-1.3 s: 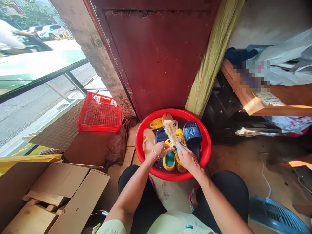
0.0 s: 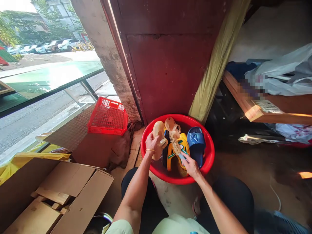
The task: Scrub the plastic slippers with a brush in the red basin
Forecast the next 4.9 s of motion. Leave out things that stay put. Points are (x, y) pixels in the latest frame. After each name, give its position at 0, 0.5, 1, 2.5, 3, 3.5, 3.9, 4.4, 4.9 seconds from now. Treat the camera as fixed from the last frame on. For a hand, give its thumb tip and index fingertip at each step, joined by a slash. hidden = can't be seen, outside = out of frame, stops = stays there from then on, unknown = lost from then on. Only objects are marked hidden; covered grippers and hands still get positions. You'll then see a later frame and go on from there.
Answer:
scrub brush with blue handle: (177, 148) (176, 154) (179, 168) (175, 152) (181, 131) (193, 154) (187, 141) (182, 146) (183, 147)
beige plastic slipper: (158, 139) (170, 138) hidden hidden hidden (178, 143) (184, 143) stops
left hand: (160, 137)/(158, 134) (168, 136)/(167, 135) unknown
right hand: (183, 159)/(181, 152) (181, 163)/(176, 158) (185, 177)/(179, 169) (184, 165)/(179, 157) (184, 145)/(182, 139) (198, 168)/(195, 163) (192, 157)/(190, 150) (189, 158)/(187, 151) (189, 158)/(188, 153)

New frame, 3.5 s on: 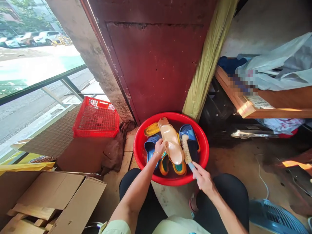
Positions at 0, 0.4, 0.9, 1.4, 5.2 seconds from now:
scrub brush with blue handle: (188, 154) (181, 141) (177, 145) (178, 146) (174, 146)
left hand: (169, 142)/(170, 143) (158, 134)/(158, 129) (155, 136)/(153, 126) (154, 134)/(152, 125) unknown
right hand: (193, 169)/(190, 163) (187, 157)/(184, 149) (184, 158)/(182, 151) (184, 157)/(182, 152) (181, 164)/(178, 153)

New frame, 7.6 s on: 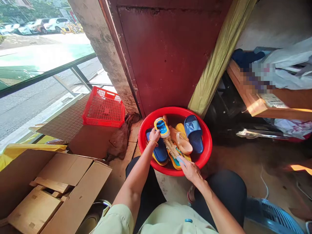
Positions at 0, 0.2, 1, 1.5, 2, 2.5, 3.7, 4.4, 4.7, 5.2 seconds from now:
scrub brush with blue handle: (174, 151) (178, 145) (172, 140) (175, 135) (176, 145) (184, 148) (176, 132) (172, 143) (171, 150) (174, 148)
yellow clog with teal insole: (160, 161) (160, 161) (160, 161) (160, 161) (160, 161) (160, 161) (160, 161) (160, 161) (160, 161) (147, 161)
yellow clog with blue insole: (162, 127) (158, 126) (152, 132) stops
blue plastic slipper: (158, 150) (158, 150) (159, 148) (159, 148) (159, 145) (158, 141) (164, 141) (165, 123) (162, 124) (162, 124)
right hand: (181, 164)/(178, 157) (184, 162)/(181, 154) (177, 151)/(174, 146) (181, 151)/(179, 144) (186, 154)/(182, 150) (189, 160)/(185, 152) (185, 148)/(182, 140) (183, 159)/(180, 151) (181, 164)/(178, 158) (181, 161)/(181, 156)

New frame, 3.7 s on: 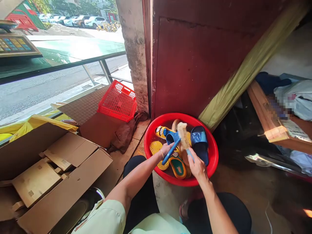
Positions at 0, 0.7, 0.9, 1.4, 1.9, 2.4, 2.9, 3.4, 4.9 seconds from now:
scrub brush with blue handle: (184, 140) (179, 150) (175, 157) (178, 156) (176, 147) (178, 146) (176, 166) (170, 160) (179, 165)
yellow clog with teal insole: (158, 154) (158, 154) (158, 154) (159, 158) (161, 150) (163, 148) (164, 139) (166, 141) (163, 162)
blue plastic slipper: (172, 146) (176, 128) (173, 128) stops
left hand: (175, 143)/(176, 147) (167, 138)/(166, 135) (164, 152)/(159, 144) (168, 151)/(162, 140) (167, 144)/(171, 140) (170, 149)/(173, 138) (164, 139)/(166, 133) (166, 142)/(165, 134) unknown
right hand: (191, 158)/(189, 150) (187, 169)/(185, 160) (183, 173)/(181, 166) (183, 171)/(184, 165) (180, 164)/(181, 158) (184, 165)/(184, 158) (186, 187)/(182, 176) (175, 172)/(172, 165) (183, 174)/(182, 171)

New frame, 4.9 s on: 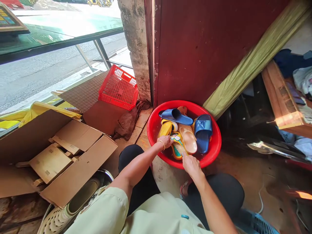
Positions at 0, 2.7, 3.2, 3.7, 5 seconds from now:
scrub brush with blue handle: (181, 151) (180, 137) (192, 132) (195, 149) (185, 138)
right hand: (185, 159)/(184, 156) (188, 156)/(184, 147) (194, 148)/(195, 141) (204, 167)/(201, 160) (191, 144)/(189, 145)

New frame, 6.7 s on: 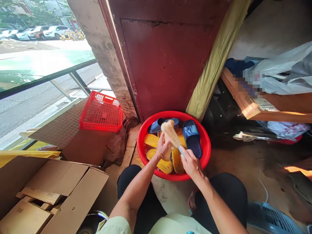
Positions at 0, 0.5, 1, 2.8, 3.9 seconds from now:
scrub brush with blue handle: (173, 136) (176, 163) (192, 161) (175, 159) (181, 151)
beige plastic slipper: (167, 142) (159, 142) (153, 142) (153, 144) (153, 144)
yellow clog with blue insole: (178, 161) (178, 161) (178, 161) (172, 138) (179, 139)
right hand: (184, 155)/(181, 146) (184, 169)/(180, 164) (201, 171)/(197, 169) (185, 176)/(179, 169) (185, 161)/(182, 155)

